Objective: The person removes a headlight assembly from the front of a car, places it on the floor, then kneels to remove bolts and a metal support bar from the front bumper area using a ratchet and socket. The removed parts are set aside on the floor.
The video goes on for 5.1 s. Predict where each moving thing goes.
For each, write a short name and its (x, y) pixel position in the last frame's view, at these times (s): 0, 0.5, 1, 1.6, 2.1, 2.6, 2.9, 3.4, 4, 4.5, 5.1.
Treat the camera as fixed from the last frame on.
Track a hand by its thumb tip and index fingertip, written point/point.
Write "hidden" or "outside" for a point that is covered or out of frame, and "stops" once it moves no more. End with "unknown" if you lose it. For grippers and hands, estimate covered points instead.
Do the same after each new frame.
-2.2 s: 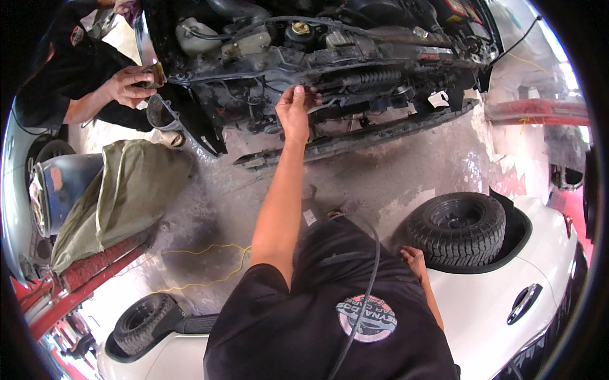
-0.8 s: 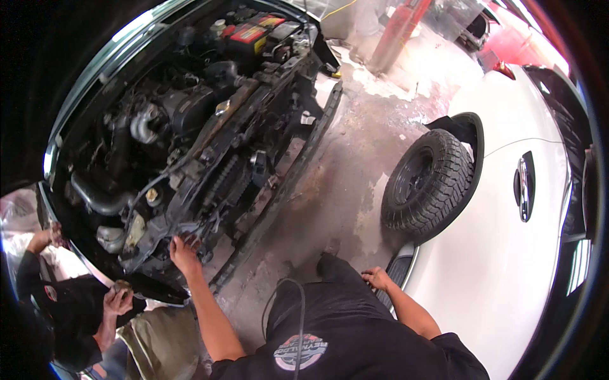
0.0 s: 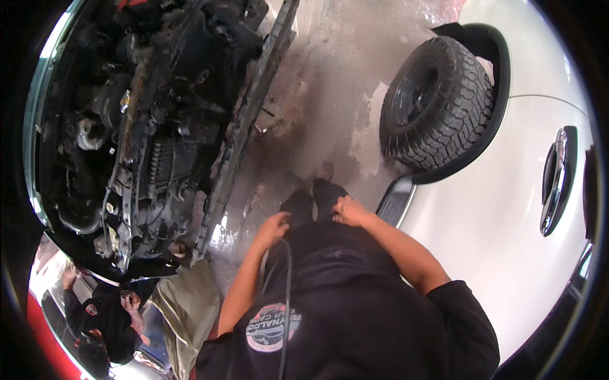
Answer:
black notched metal bracket: hidden hidden hidden (259, 105) (259, 105) (259, 105) (256, 104) (271, 111) (275, 118) (268, 122) (264, 115)
left hand: (286, 226)/(288, 215) (295, 235)/(296, 232) (299, 238)/(301, 239) (276, 141)/(274, 140) (267, 135)/(264, 131) (258, 116)/(254, 110) (255, 111)/(252, 109) (265, 116)/(267, 116) (271, 123)/(271, 123) (266, 126)/(265, 126) (267, 118)/(262, 116)
right hand: (336, 217)/(336, 210) (348, 240)/(350, 238) (338, 212)/(336, 213) (302, 133)/(300, 132) (296, 142)/(296, 140) (298, 147)/(298, 144) (300, 143)/(300, 141) (283, 109)/(281, 110) (279, 117)/(282, 120) (288, 114)/(286, 111) (295, 94)/(291, 91)

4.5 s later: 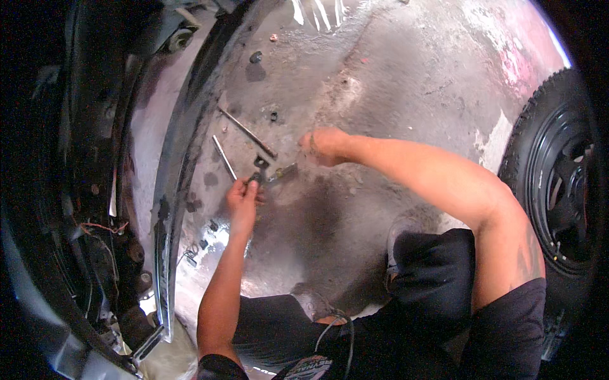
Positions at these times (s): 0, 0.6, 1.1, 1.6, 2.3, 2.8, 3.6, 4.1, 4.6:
black notched metal bracket: (258, 172) (252, 154) hidden hidden hidden hidden (251, 158) stops
round black rubber mount: (256, 57) (256, 57) (256, 57) (256, 57) (256, 57) (264, 68) (306, 151) (312, 170) (280, 183)
bent black metal bracket: hidden (188, 198) (188, 198) (188, 198) (188, 198) (188, 198) (188, 198) (191, 200) (214, 180)
left hand: (254, 181)/(254, 179) (261, 160)/(250, 152) (272, 118)/(267, 114) (267, 127)/(267, 118) (261, 85)/(254, 79) (258, 78)/(258, 66) (289, 146)/(289, 143) (201, 203)/(191, 197) (215, 203)/(213, 186)
right hand: (309, 156)/(307, 147) (331, 106)/(323, 97) (324, 115)/(320, 105) (327, 109)/(322, 98) (316, 107)/(314, 107) (315, 116)/(313, 115) (290, 140)/(298, 147) (307, 163)/(306, 164) (278, 176)/(273, 178)

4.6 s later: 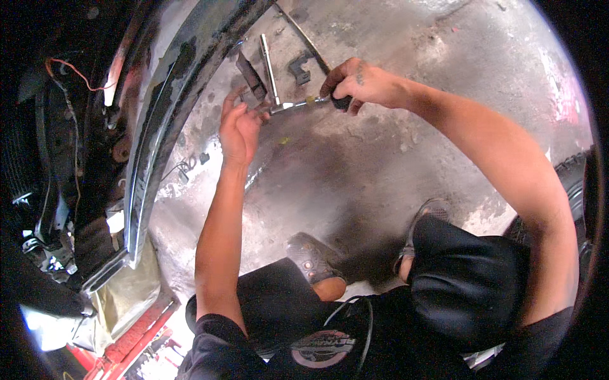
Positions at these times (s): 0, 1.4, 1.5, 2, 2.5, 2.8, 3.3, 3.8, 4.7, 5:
black notched metal bracket: (300, 67) (300, 67) (300, 67) (300, 67) (300, 67) (300, 67) (300, 67) (300, 67) (293, 63) (350, 75)
round black rubber mount: (341, 101) (374, 120) (377, 119) (386, 120) (381, 115) (375, 114) (379, 117) (364, 110) (375, 110) (368, 97)
bent black metal bracket: (251, 76) (227, 101) (223, 108) stops
flat black plate: hidden (207, 155) (207, 155) (207, 155) (207, 155) (204, 158) (204, 155) (350, 116) (399, 120) (393, 111)
left hand: (242, 105)/(244, 86) (218, 106)/(224, 105) (211, 118)/(213, 118) (190, 177)/(182, 175) (192, 177)/(191, 177) (199, 164)/(197, 160) (204, 152)/(198, 156) (346, 115)/(339, 108) (307, 79)/(299, 71) (346, 92)/(341, 84)
right hand: (337, 95)/(326, 97) (367, 113)/(365, 110) (370, 111)/(368, 108) (381, 115)/(380, 112) (377, 110)/(374, 107) (369, 110)/(365, 104) (372, 110)/(367, 108) (349, 72)/(345, 104) (369, 94)/(366, 109) (356, 69)/(363, 100)

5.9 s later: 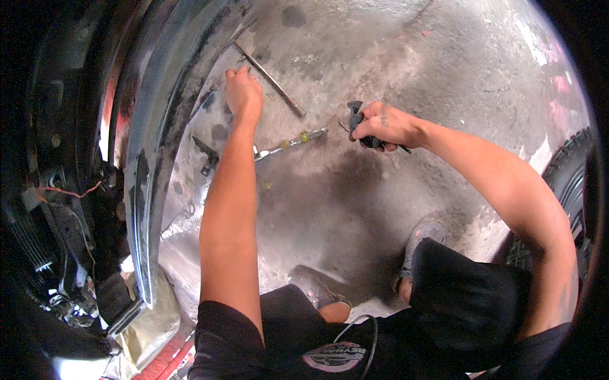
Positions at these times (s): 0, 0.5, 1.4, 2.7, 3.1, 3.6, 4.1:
black notched metal bracket: (355, 116) (359, 117) (366, 113) (357, 123) (366, 125) (354, 128) (349, 129)
round black rubber mount: (370, 141) (375, 141) (382, 139) (376, 147) (385, 149) (374, 149) (370, 153)
flat black plate: (403, 148) (408, 149) (414, 148) (413, 149) (419, 153) (411, 151) (408, 152)
small slim metal wrench: (207, 103) (207, 103) (197, 106) (218, 108) stops
left hand: (253, 78)/(246, 67) (245, 65)/(239, 56) (218, 86)/(213, 86) (199, 117)/(195, 118) (189, 132)/(188, 141) (211, 119)/(206, 118) (219, 123)/(215, 123)
right hand: (357, 136)/(368, 140) (363, 135)/(365, 135) (366, 133)/(375, 137) (364, 142)/(369, 146) (372, 145)/(378, 149) (363, 145)/(367, 149) (360, 149)/(363, 149)

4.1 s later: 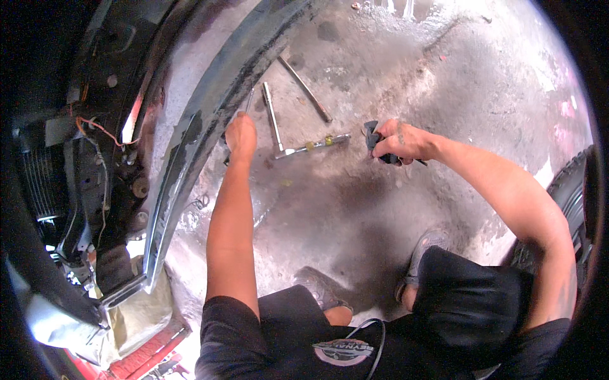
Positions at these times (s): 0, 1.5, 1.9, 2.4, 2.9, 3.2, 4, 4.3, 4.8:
black notched metal bracket: (371, 134) (349, 101) (320, 93) stops
round black rubber mount: (388, 158) (362, 119) (331, 100) (343, 92) stops
flat black plate: (421, 161) hidden (358, 122) stops
small slim metal wrench: (249, 102) (291, 127) (291, 127) (291, 127) (291, 127) (291, 127) (291, 127) hidden hidden
handful of bolts and nuts: hidden (326, 157) (322, 163) (318, 149) (329, 140) (332, 130) (384, 101) hidden hidden
left hand: (247, 121)/(243, 121) (313, 149)/(323, 143) (307, 158)/(319, 148) (297, 146)/(311, 130) (304, 136)/(322, 116) (307, 125)/(326, 106) (361, 73)/(387, 56) unknown
right hand: (380, 154)/(381, 154) (356, 114)/(364, 112) (336, 104)/(324, 88) (342, 135)/(332, 124) (343, 139)/(334, 131) (354, 124)/(337, 115) (465, 125)/(447, 67) unknown

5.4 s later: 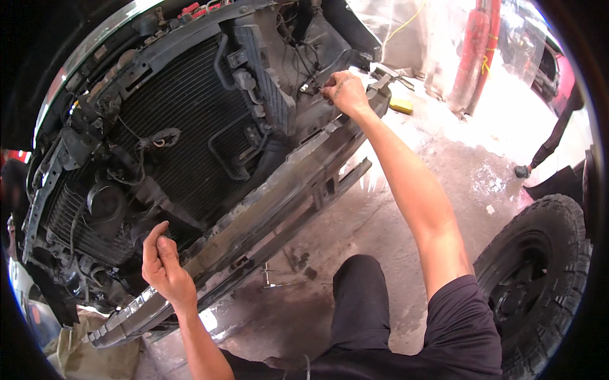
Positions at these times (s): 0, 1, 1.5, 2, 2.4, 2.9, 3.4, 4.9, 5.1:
left hand: (161, 237)/(165, 226) (160, 236)/(166, 226) (160, 233)/(164, 223) (159, 233)/(165, 223) (160, 232)/(166, 223) (157, 232)/(163, 223) (268, 292)/(277, 295) (280, 330)/(281, 320) (290, 340)/(292, 332)

